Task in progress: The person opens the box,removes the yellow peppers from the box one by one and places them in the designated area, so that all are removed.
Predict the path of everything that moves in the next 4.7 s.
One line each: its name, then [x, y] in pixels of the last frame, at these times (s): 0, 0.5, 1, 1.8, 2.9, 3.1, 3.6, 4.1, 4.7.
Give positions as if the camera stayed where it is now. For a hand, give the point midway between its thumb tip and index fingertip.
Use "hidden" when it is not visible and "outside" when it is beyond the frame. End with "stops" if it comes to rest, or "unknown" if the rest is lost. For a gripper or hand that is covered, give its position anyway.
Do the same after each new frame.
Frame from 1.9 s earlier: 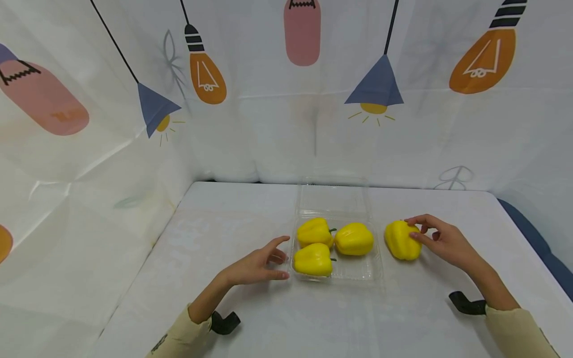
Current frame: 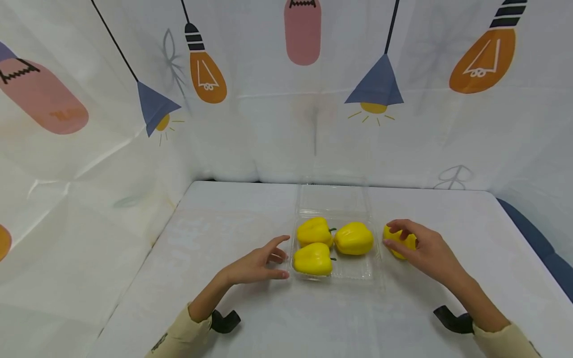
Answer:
right hand: [389, 238] [376, 243] [365, 249] [349, 256] [332, 259] [330, 260] [326, 264] [322, 262] [320, 262]

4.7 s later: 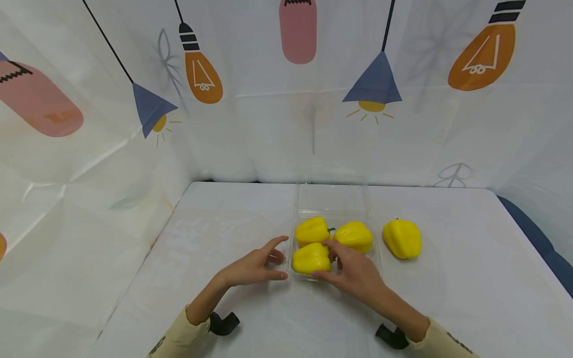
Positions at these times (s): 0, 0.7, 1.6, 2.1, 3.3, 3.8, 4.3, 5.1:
yellow bell pepper: [312, 259] [312, 258] [312, 258] [312, 259] [312, 258] [312, 258] [313, 257] [323, 257]
right hand: [319, 263] [316, 263] [317, 263] [317, 263] [318, 263] [319, 261] [320, 261] [330, 259]

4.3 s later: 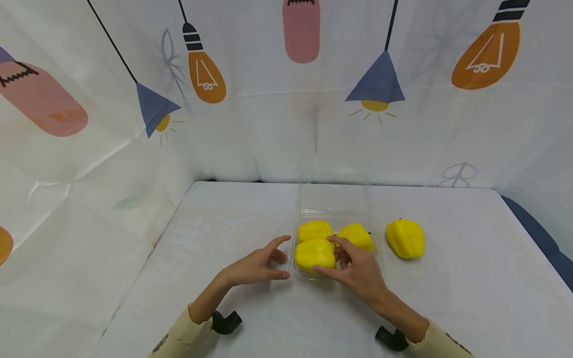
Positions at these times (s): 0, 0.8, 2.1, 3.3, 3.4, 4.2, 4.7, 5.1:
yellow bell pepper: [316, 257] [326, 256] [376, 246] [427, 232] [433, 230] [449, 229] [456, 233] [457, 236]
right hand: [323, 260] [334, 258] [384, 245] [441, 231] [447, 229] [468, 225] [474, 228] [475, 232]

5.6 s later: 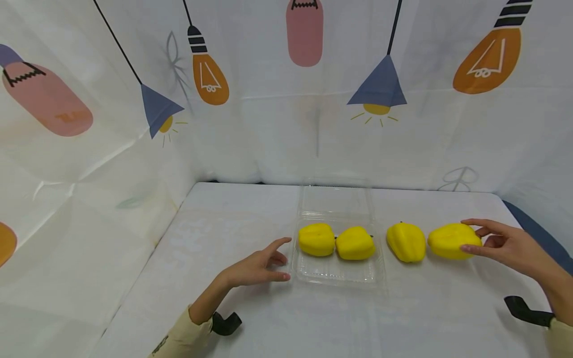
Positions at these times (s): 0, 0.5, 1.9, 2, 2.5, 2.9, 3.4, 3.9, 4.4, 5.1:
right hand: [470, 238] [466, 239] [468, 243] [467, 242] [462, 240] [461, 239] [462, 233] [456, 228] [444, 225] [422, 228]

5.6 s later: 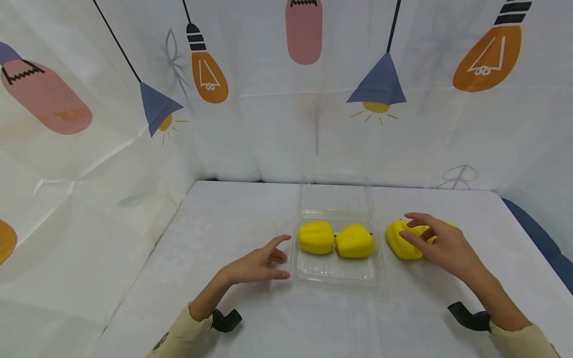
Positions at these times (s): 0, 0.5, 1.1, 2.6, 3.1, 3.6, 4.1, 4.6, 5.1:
right hand: [409, 229] [401, 230] [389, 233] [367, 240] [363, 241] stops

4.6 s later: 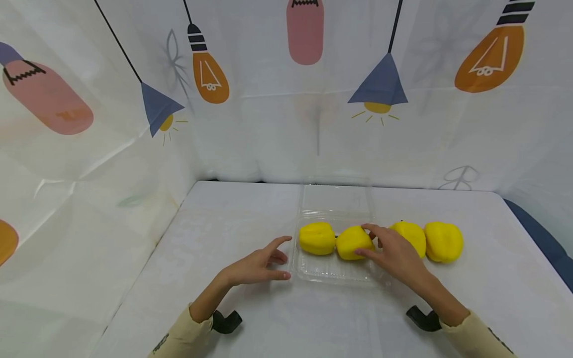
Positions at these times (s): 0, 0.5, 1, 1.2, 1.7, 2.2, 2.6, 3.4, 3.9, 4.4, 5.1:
yellow bell pepper: [355, 243] [356, 244] [357, 243] [358, 243] [359, 242] [363, 241] [367, 240] [377, 244] [388, 247] [398, 251] [409, 257]
right hand: [361, 243] [362, 244] [364, 243] [365, 242] [367, 242] [372, 242] [376, 241] [389, 245] [401, 247] [412, 251] [423, 256]

